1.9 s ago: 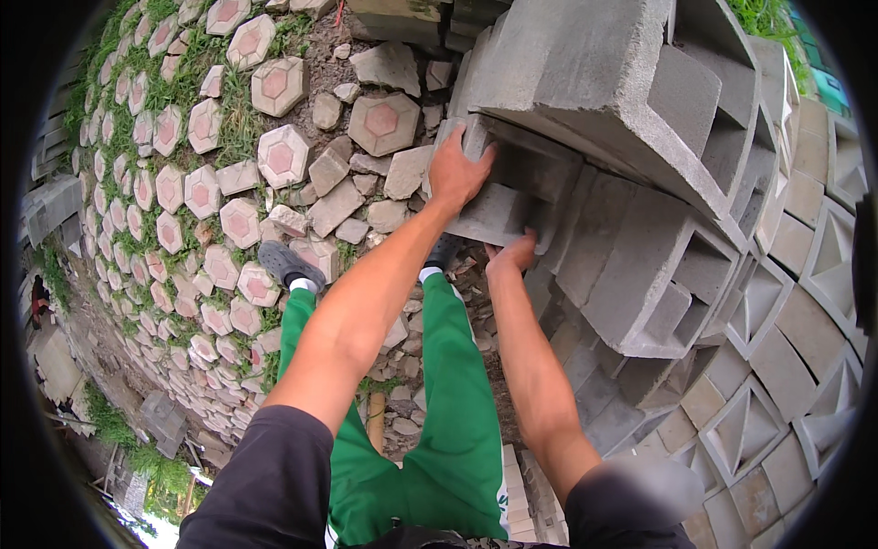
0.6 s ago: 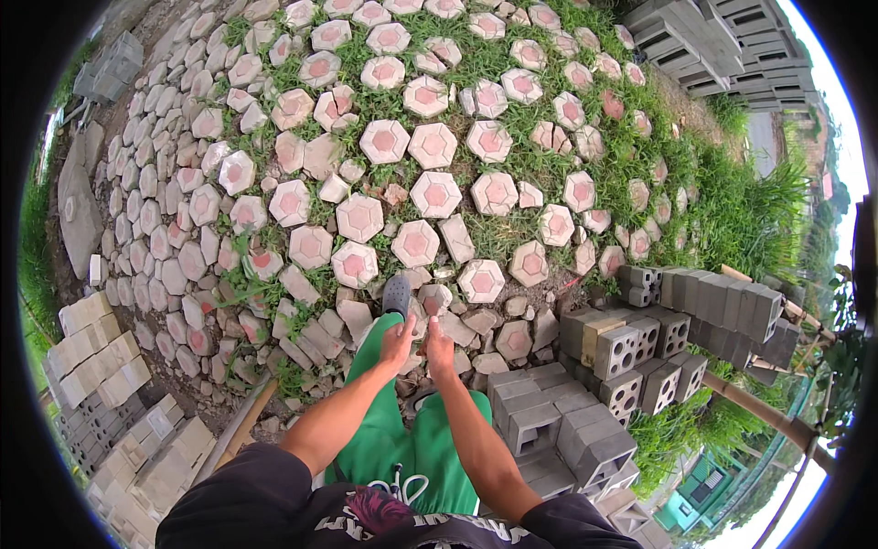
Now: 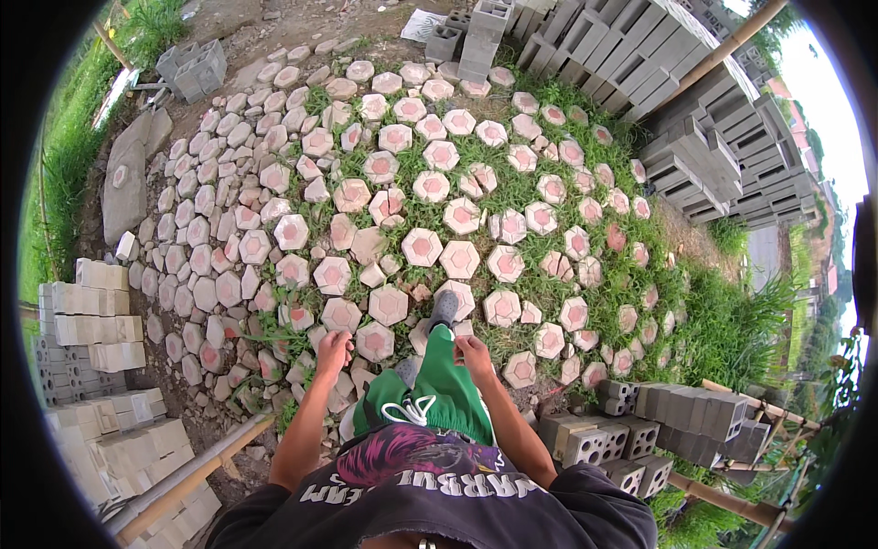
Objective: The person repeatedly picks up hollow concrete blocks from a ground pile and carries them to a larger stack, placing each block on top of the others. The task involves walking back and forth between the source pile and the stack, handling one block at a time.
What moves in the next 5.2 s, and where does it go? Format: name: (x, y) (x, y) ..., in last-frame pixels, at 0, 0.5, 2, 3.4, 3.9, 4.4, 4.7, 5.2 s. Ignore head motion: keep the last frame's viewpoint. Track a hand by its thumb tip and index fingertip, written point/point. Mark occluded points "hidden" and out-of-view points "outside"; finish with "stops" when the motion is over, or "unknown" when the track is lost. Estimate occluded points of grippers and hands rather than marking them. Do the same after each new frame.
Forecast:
left hand: (350, 334)/(351, 341) (409, 249)/(412, 260) (352, 108)/(360, 120) (374, 7)/(377, 15) (346, 0)/(350, 6) outside outside outside
right hand: (459, 337)/(456, 345) (471, 226)/(470, 239) (405, 103)/(419, 105) (406, 16)/(415, 20) (372, 5)/(382, 10) outside outside outside

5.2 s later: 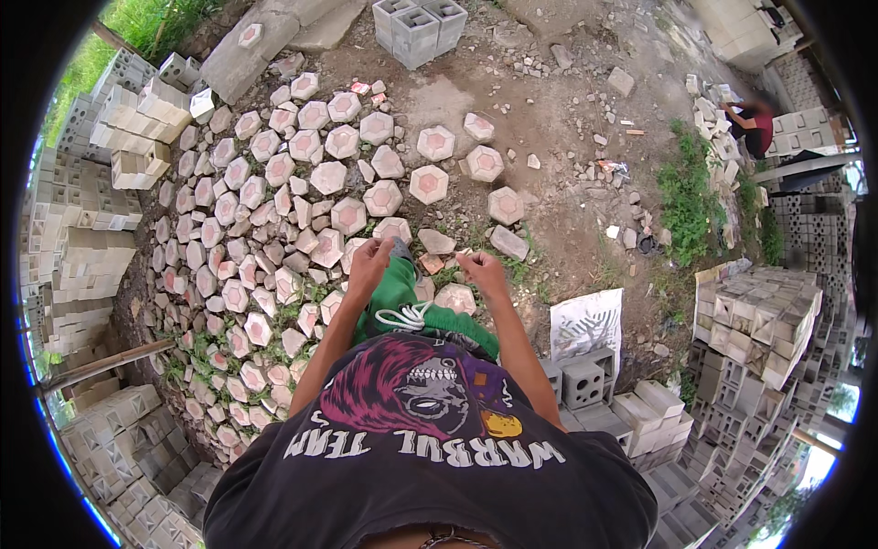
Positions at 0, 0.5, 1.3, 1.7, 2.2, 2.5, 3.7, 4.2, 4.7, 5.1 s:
left hand: (390, 239)/(393, 248) (349, 165)/(354, 179) (379, 62)/(384, 72) (416, 33)/(414, 44) outside outside/(403, 2) (420, 32)/(408, 43) (393, 29)/(394, 37) (394, 31)/(397, 37) (395, 29)/(401, 35)
right hand: (457, 255)/(463, 266) (407, 175)/(414, 185) (427, 52)/(431, 63) (460, 39)/(461, 49) (459, 7)/(459, 15) (450, 0)/(451, 9) (453, 38)/(459, 42) (436, 32)/(440, 42) (437, 39)/(441, 45) (438, 41)/(441, 46)

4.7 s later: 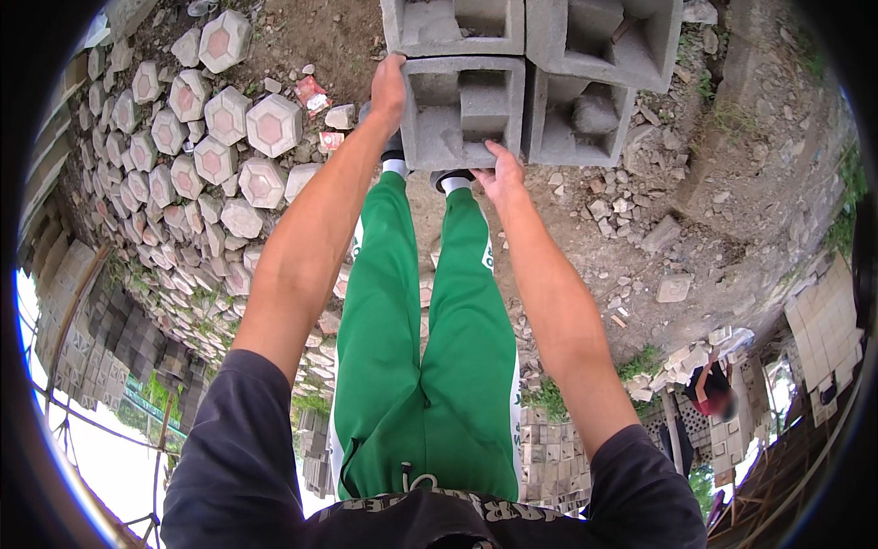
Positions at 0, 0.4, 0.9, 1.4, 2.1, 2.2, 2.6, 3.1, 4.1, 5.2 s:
gray square hollow concrete block: (461, 113) (461, 113) (445, 127) (444, 128) (445, 126) (454, 128) (448, 136) (450, 295) (352, 439) (210, 445)
left hand: (396, 59)/(404, 62) (401, 58)/(416, 63) (371, 102)/(385, 93) (361, 88)/(386, 96) (409, 66)/(411, 84) (413, 63)/(413, 80) (407, 85)/(393, 102) (369, 240)/(406, 242) (219, 365)/(274, 317) (189, 420)/(180, 398)
right hand: (486, 143)/(490, 144) (487, 145)/(491, 143) (486, 148)/(499, 143) (517, 170)/(501, 163) (515, 138)/(497, 127) (514, 137)/(496, 125) (517, 141)/(497, 128) (552, 240)/(501, 237) (419, 383)/(356, 316) (118, 404)/(156, 389)

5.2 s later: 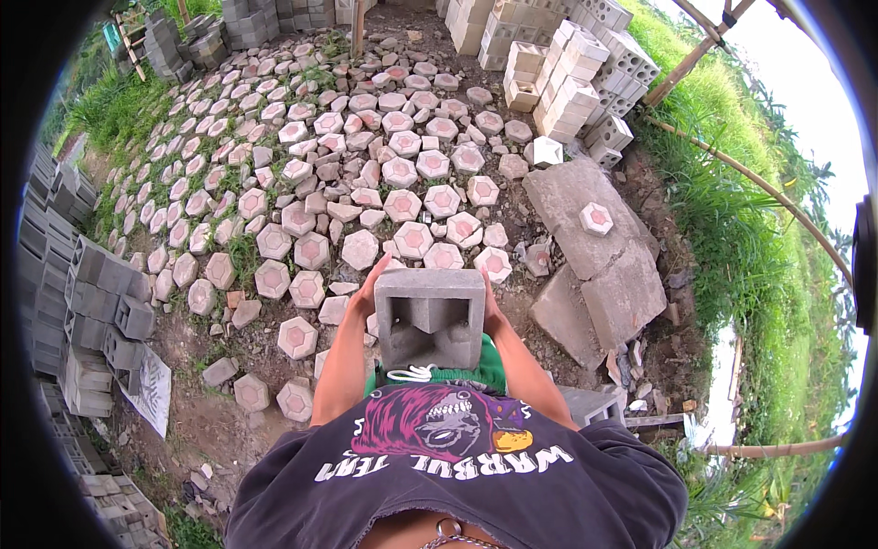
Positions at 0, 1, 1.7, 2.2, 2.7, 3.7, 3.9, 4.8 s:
gray square hollow concrete block: (429, 318) (458, 224) (456, 203) (437, 160) (402, 142) (382, 103) (384, 92) (334, 89)
left hand: (387, 257)/(415, 271) (429, 179)/(434, 187) (423, 160)/(440, 173) (408, 114)/(427, 126) (360, 106)/(382, 113) (341, 91)/(353, 94) (338, 84)/(351, 88) (290, 90)/(307, 89)
right hand: (488, 266)/(449, 274) (490, 184)/(479, 190) (483, 168)/(475, 173) (464, 138)/(459, 141) (421, 113)/(411, 121) (386, 80)/(386, 84) (385, 68)/(383, 74) (334, 66)/(330, 71)

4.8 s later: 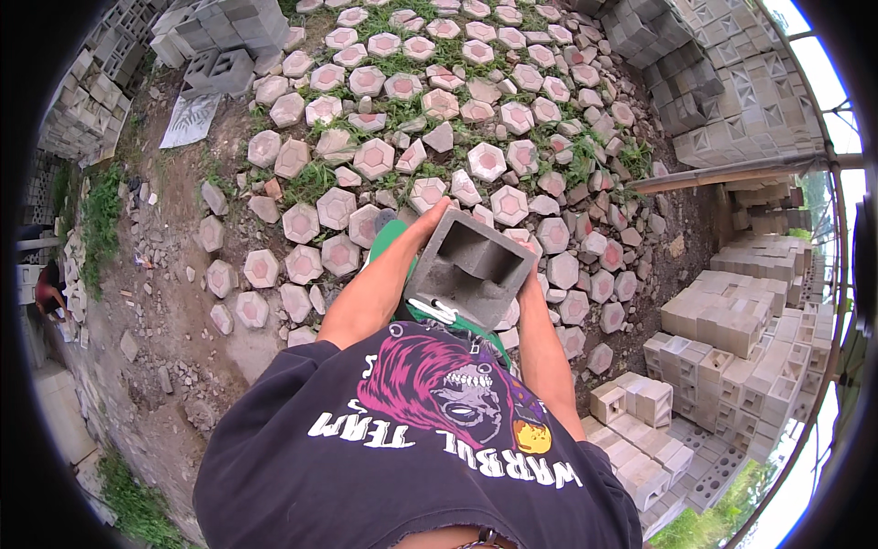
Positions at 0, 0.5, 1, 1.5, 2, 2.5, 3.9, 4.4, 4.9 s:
gray square hollow concrete block: (469, 269) (414, 167) (394, 115) (416, 62) (420, 30) outside outside outside outside
left hand: (449, 198)/(466, 219) (379, 103)/(388, 118) (356, 64)/(376, 75) (378, 24)/(391, 31) outside/(406, 3) outside outside outside outside
right hand: (522, 242)/(509, 242) (466, 129)/(452, 135) (437, 70)/(428, 78) (451, 30)/(442, 37) (463, 7)/(449, 10) outside outside outside outside

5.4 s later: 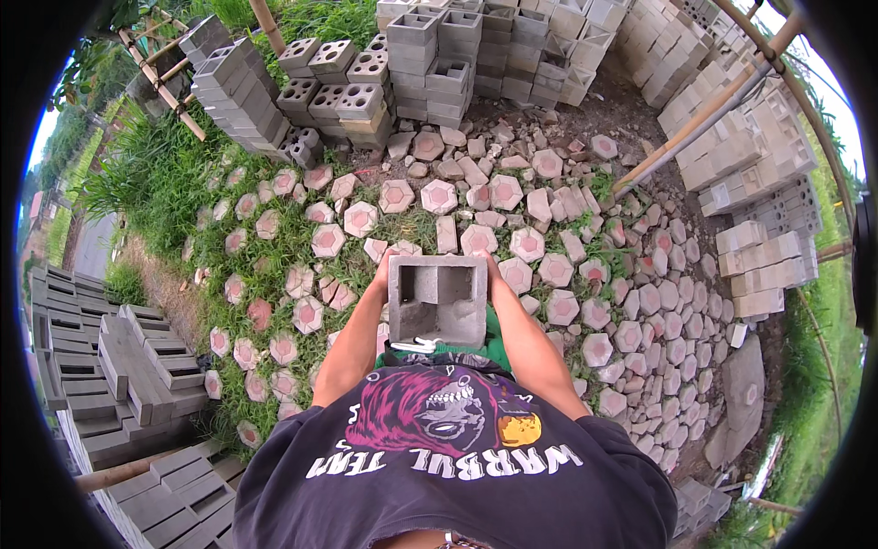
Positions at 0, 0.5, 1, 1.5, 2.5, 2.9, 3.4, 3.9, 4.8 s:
gray square hollow concrete block: (438, 299) (447, 221) (483, 188) (499, 133) (475, 92) (502, 94) (496, 99) (466, 81) (456, 76)
left hand: (397, 247)/(418, 259) (401, 183)/(414, 192) (448, 142)/(464, 153) (473, 95)/(484, 109) (424, 81)/(438, 90) (477, 83)/(464, 104) (479, 94)/(470, 109) (456, 82)/(452, 85) (449, 76)/(441, 79)
right hand: (475, 251)/(462, 261) (470, 176)/(461, 186) (512, 158)/(498, 164) (524, 108)/(509, 115) (469, 72)/(470, 89) (500, 83)/(500, 100) (517, 85)/(518, 105) (493, 69)/(485, 76) (477, 68)/(468, 72)

